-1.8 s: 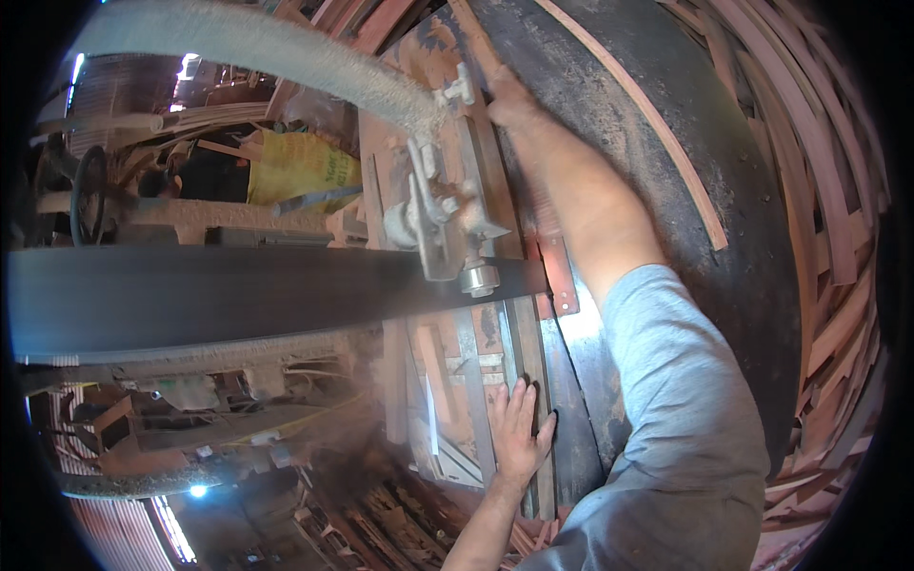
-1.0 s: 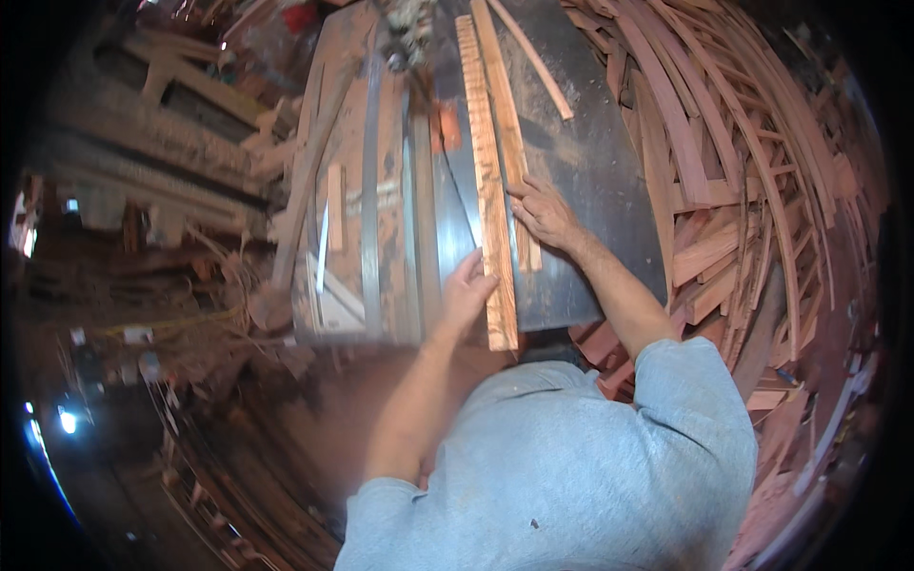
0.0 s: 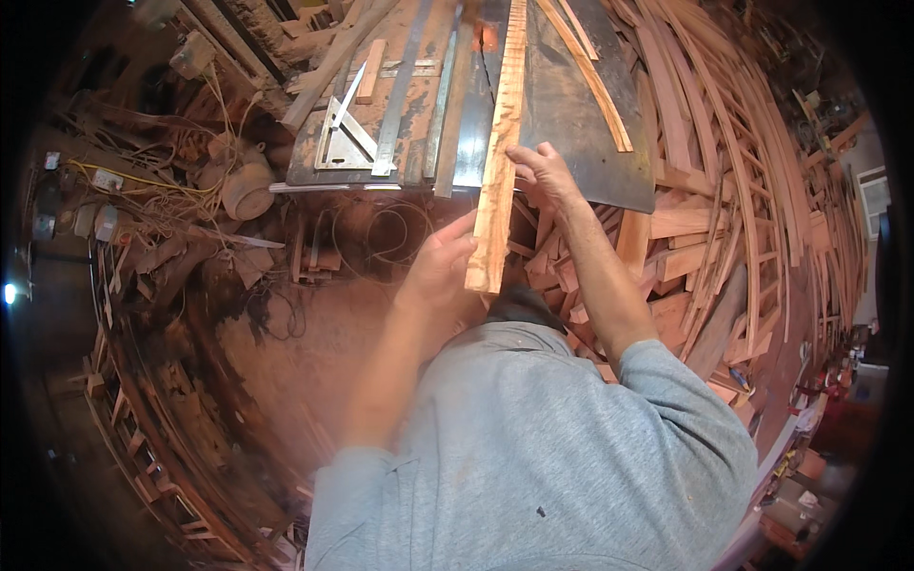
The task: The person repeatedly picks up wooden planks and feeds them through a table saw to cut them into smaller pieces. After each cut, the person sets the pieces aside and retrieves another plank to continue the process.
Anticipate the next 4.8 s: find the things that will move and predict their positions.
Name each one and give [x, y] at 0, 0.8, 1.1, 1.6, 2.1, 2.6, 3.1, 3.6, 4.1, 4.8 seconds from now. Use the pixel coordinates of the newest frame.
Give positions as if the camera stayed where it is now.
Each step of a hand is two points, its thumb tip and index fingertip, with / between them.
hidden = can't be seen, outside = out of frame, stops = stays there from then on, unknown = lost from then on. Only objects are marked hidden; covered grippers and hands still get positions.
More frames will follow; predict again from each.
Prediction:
long wooden plank with rippled grain: [503, 143] [520, 133] [551, 106] [589, 66] [567, 60] [543, 102] [600, 65] [601, 51] [583, 49] [597, 70]
left hand: [481, 235]/[496, 209] [521, 280]/[506, 233] [573, 317]/[536, 190] [626, 264]/[589, 102] [605, 248]/[553, 96] [563, 239]/[545, 193] [652, 186]/[666, 131] [661, 153]/[659, 100] [633, 133]/[623, 79] [643, 162]/[622, 138]
right hand: [509, 147]/[521, 150] [531, 145]/[509, 148] [565, 87]/[538, 90] [615, 29]/[562, 27] [592, 28]/[554, 26] [563, 96]/[534, 87] [608, 61]/[564, 46] [600, 50]/[560, 43] [589, 40]/[564, 29] [554, 66]/[593, 17]

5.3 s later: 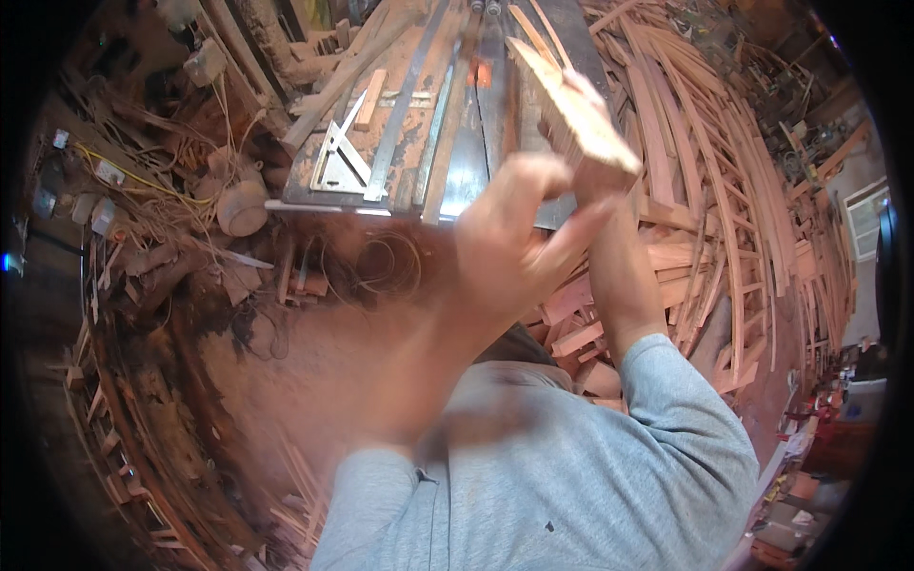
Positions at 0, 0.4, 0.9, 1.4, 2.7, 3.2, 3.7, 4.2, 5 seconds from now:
long wooden plank with rippled grain: [571, 111] [529, 158] [530, 148] [504, 151] [450, 188] [450, 182] [456, 153] [457, 141] [457, 141]
left hand: [588, 206]/[565, 186] [427, 234]/[436, 243] [414, 224]/[446, 226] [485, 295]/[474, 286] [416, 392]/[416, 385] [420, 364]/[420, 361] [427, 317]/[428, 323] [432, 279]/[430, 282] [430, 315]/[435, 264]
right hand: [565, 90]/[550, 81] [521, 191]/[533, 193] [437, 152]/[446, 153] [526, 131]/[536, 137] [473, 126]/[475, 114] [472, 136]/[474, 124] [464, 186]/[463, 172] [467, 157]/[465, 146] [469, 194]/[463, 179]

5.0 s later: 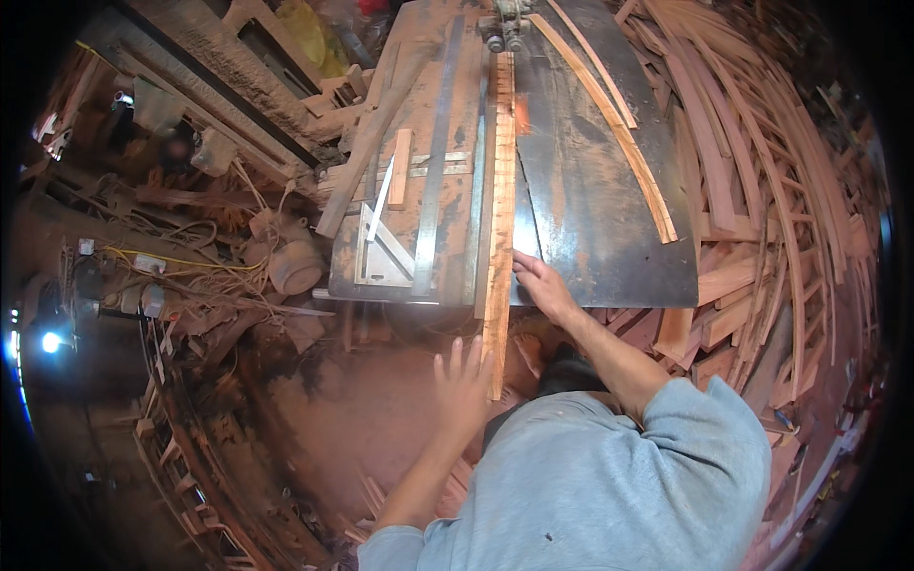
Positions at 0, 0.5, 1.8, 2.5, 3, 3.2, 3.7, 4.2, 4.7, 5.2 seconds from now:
long wooden plank with rippled grain: [503, 214] [506, 187] [505, 143] [507, 115] [505, 88] [507, 76] [508, 61] [509, 49] [508, 37] [547, 78]
left hand: [490, 400]/[492, 355] [489, 348]/[497, 309] [486, 275]/[496, 232] [486, 224]/[497, 181] [489, 197]/[498, 156] [490, 186]/[499, 145] [491, 155]/[497, 122] [502, 133]/[493, 101] [504, 97]/[494, 75] [490, 195]/[490, 196]
right hand: [523, 269]/[515, 247] [523, 231]/[518, 215] [522, 164]/[511, 159] [528, 110]/[512, 118] [518, 98]/[512, 101] [513, 93]/[510, 93] [500, 84]/[509, 72] [500, 68]/[505, 58] [505, 61]/[512, 57] [559, 115]/[567, 118]

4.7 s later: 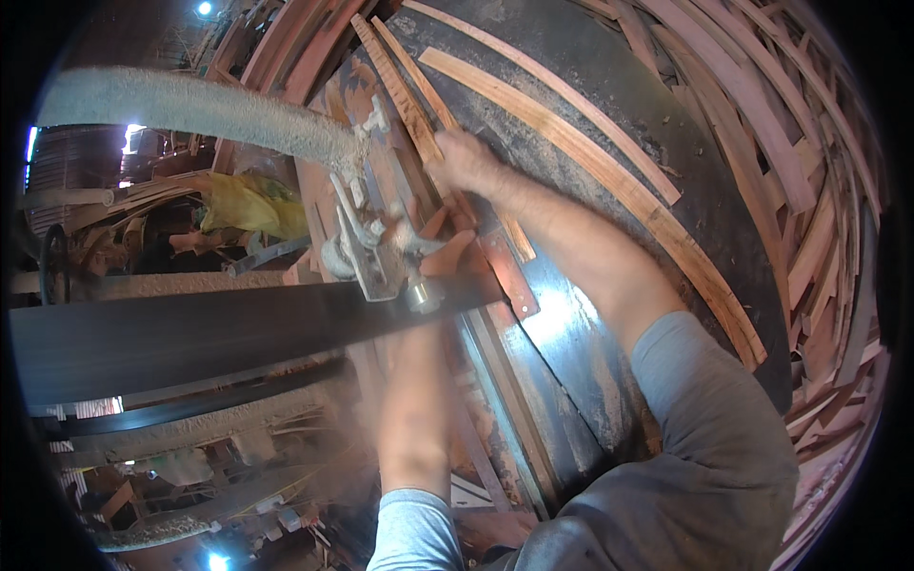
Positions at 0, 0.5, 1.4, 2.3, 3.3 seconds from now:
long wooden plank with rippled grain: [417, 126] [510, 205] [717, 540] hidden hidden
left hand: [470, 242]/[439, 212] [521, 435]/[523, 415] [735, 544]/[727, 537] [626, 535]/[636, 522] [661, 518]/[665, 509]
right hand: [438, 168]/[443, 147] [560, 267]/[570, 242] [631, 560]/[639, 560] outside outside

